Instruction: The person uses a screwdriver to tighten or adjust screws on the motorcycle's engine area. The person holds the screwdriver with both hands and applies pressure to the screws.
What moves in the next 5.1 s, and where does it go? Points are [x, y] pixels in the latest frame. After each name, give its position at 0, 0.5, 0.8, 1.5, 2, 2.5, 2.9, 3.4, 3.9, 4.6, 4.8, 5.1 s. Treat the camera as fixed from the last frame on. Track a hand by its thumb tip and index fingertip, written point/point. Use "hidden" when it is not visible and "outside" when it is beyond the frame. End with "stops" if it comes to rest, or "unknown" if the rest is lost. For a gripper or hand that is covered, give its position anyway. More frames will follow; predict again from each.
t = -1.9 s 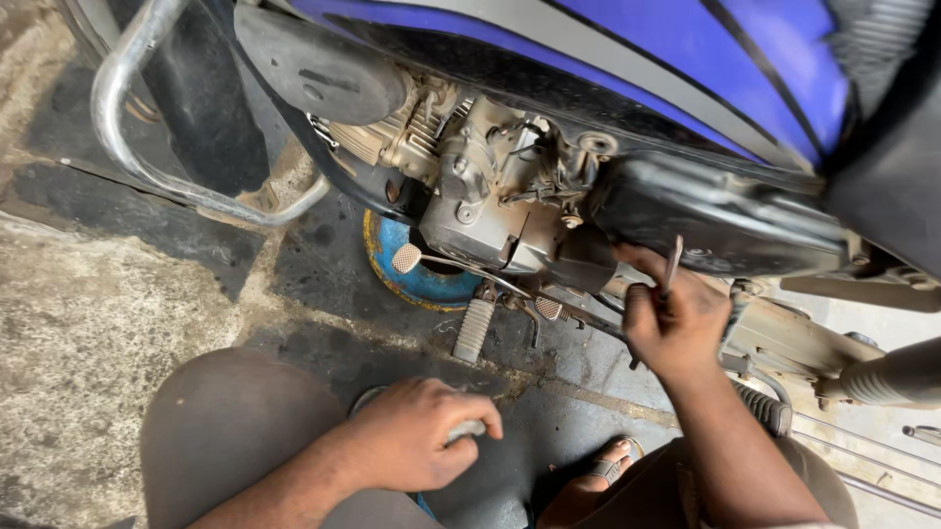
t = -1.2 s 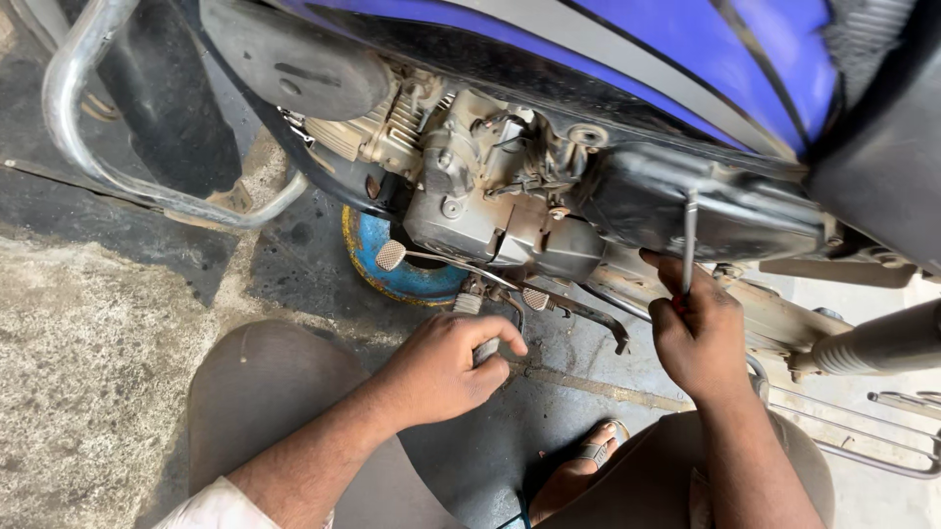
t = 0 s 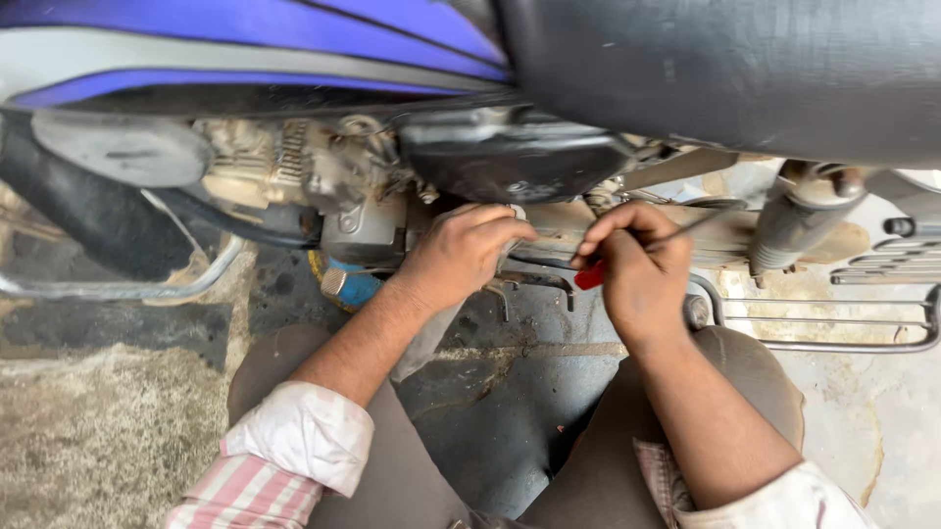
red-handled screwdriver: [625, 257] [630, 235] [549, 259] [561, 228] stops
grey cloth rag: [434, 331] [450, 310] [464, 296] [447, 283] [445, 286] [448, 287] [438, 286] stops
left hand: [506, 240]/[528, 232] [494, 236]/[514, 233] [485, 234]/[508, 220] [538, 214]/[546, 210] stops
right hand: [612, 232]/[597, 233] [578, 241]/[561, 245] [538, 273]/[530, 288] [566, 239]/[570, 247] [569, 231]/[573, 236] [563, 233]/[570, 236] [570, 227]/[575, 232] stops

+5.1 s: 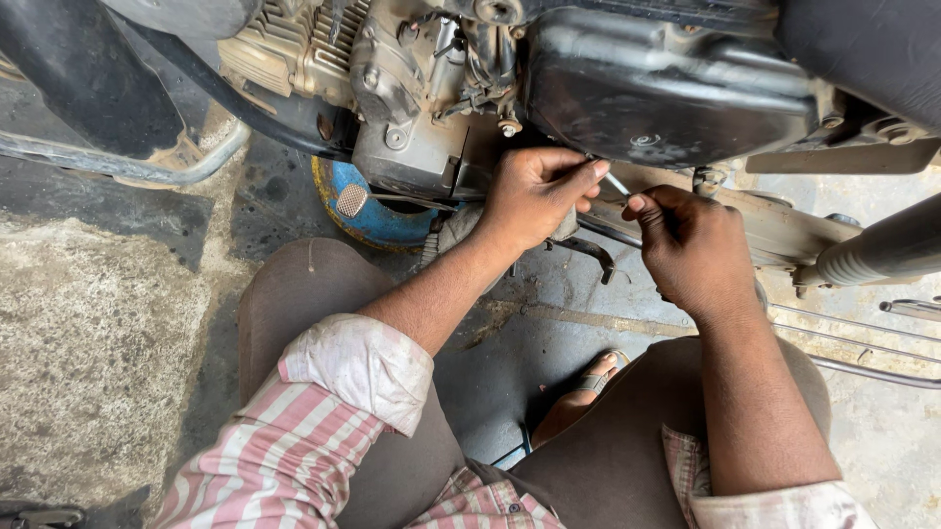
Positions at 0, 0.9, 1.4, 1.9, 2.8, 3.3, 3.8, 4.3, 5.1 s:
grey cloth rag: [468, 228] [472, 226] [469, 227] [469, 226] [467, 225] [469, 225] [468, 226] [468, 225] [507, 270]
left hand: [603, 169]/[603, 173] [603, 169]/[602, 173] [603, 168]/[603, 172] [605, 170]/[604, 171] [600, 168]/[600, 170] [602, 166]/[601, 168] [603, 167]/[603, 169] [605, 167]/[605, 170] [581, 189]/[635, 176]
right hand: [634, 199]/[636, 203] [633, 202]/[634, 204] [633, 203]/[635, 210] [633, 201]/[631, 209] [630, 198]/[633, 206] [629, 197]/[632, 208] [628, 197]/[631, 208] [630, 199]/[632, 209] [596, 239]/[607, 244]

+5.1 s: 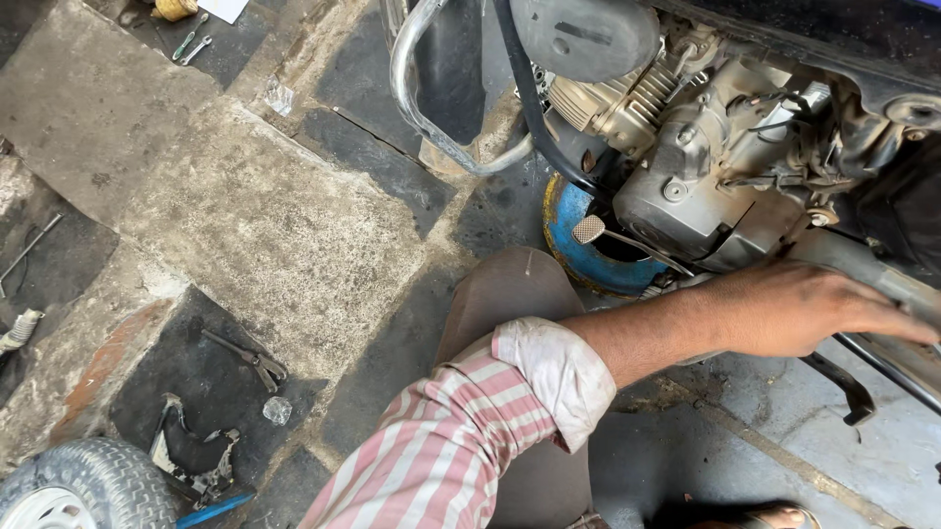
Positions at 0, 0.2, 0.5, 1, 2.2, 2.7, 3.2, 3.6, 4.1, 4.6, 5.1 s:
red-handled screwdriver: hidden hidden hidden [924, 339] outside outside [935, 331] outside outside [928, 333] [940, 335]
grey cloth rag: [703, 354] [741, 361] [821, 377] [800, 348] [883, 366] [805, 356] [833, 364] [849, 365] [844, 364] stops
left hand: [842, 308]/[939, 321] [890, 332]/outside [894, 363]/[899, 336] [884, 301]/[863, 307] [925, 322]/[908, 327] [847, 321]/[827, 316] [904, 322]/[910, 319] [927, 318]/[918, 322] [928, 316]/[918, 324] [919, 315]/[908, 323] [924, 316]/[910, 326]
right hand: [836, 370]/[848, 383] [869, 427]/[884, 437] [919, 416]/[913, 398] [929, 349]/outside outside outside outside outside outside outside outside

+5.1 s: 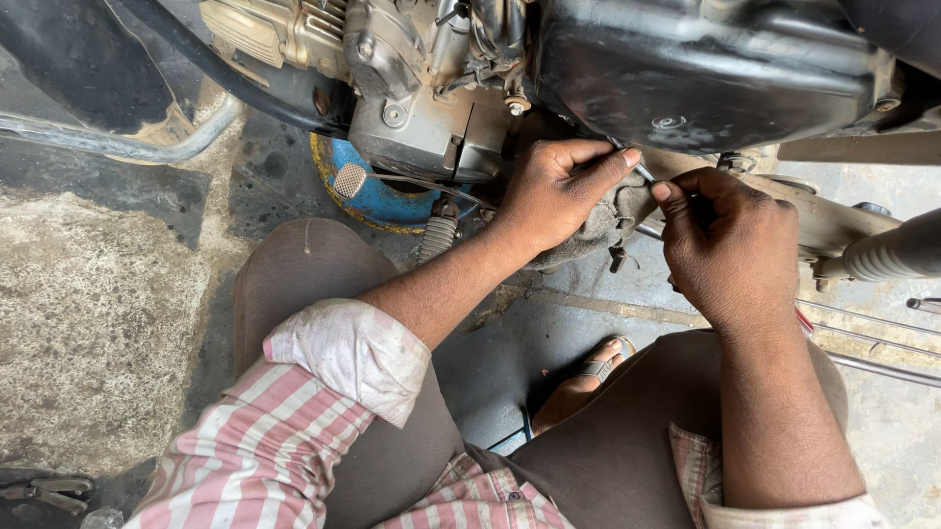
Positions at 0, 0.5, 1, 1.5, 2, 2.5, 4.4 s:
red-handled screwdriver: [647, 175] [641, 177] [643, 178] [643, 180] [637, 181] [648, 175] [558, 287]
grey cloth rag: [597, 226] [593, 225] [596, 222] [599, 224] [597, 223] [602, 222] [473, 407]
left hand: [633, 164]/[630, 174] [630, 165]/[629, 171] [629, 166]/[628, 169] [632, 164]/[630, 168] [633, 163]/[629, 167] [631, 162]/[629, 170] outside
right hand: [653, 182]/[669, 192] [649, 187]/[668, 193] [650, 191]/[661, 202] [651, 192]/[652, 212] [648, 193]/[648, 216] [651, 188]/[654, 204] [554, 293]/[577, 288]

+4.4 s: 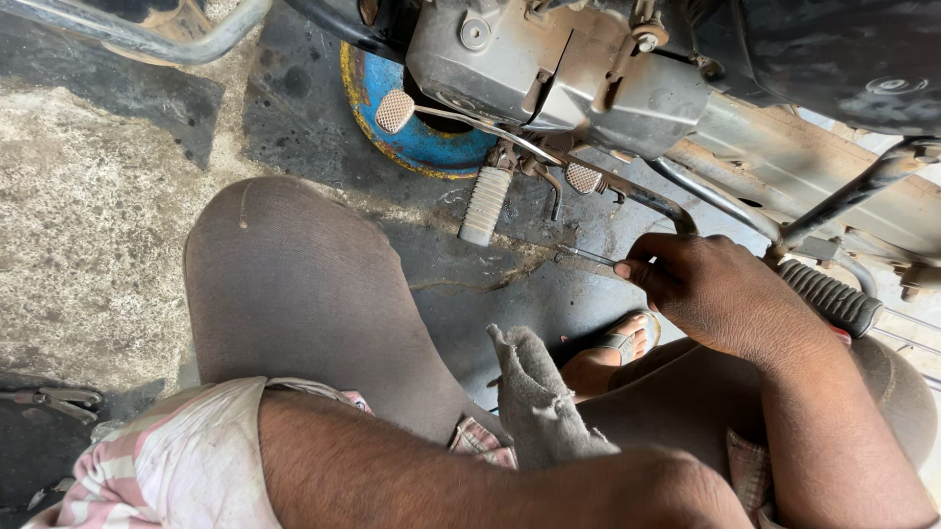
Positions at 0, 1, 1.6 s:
red-handled screwdriver: [615, 263] [626, 338] [665, 364]
grey cloth rag: [540, 404] hidden [352, 126]
left hand: outside [359, 5]/[317, 24] outside/[342, 1]
right hand: [613, 271]/[634, 266] [575, 348]/[595, 341] [574, 372]/[590, 361]

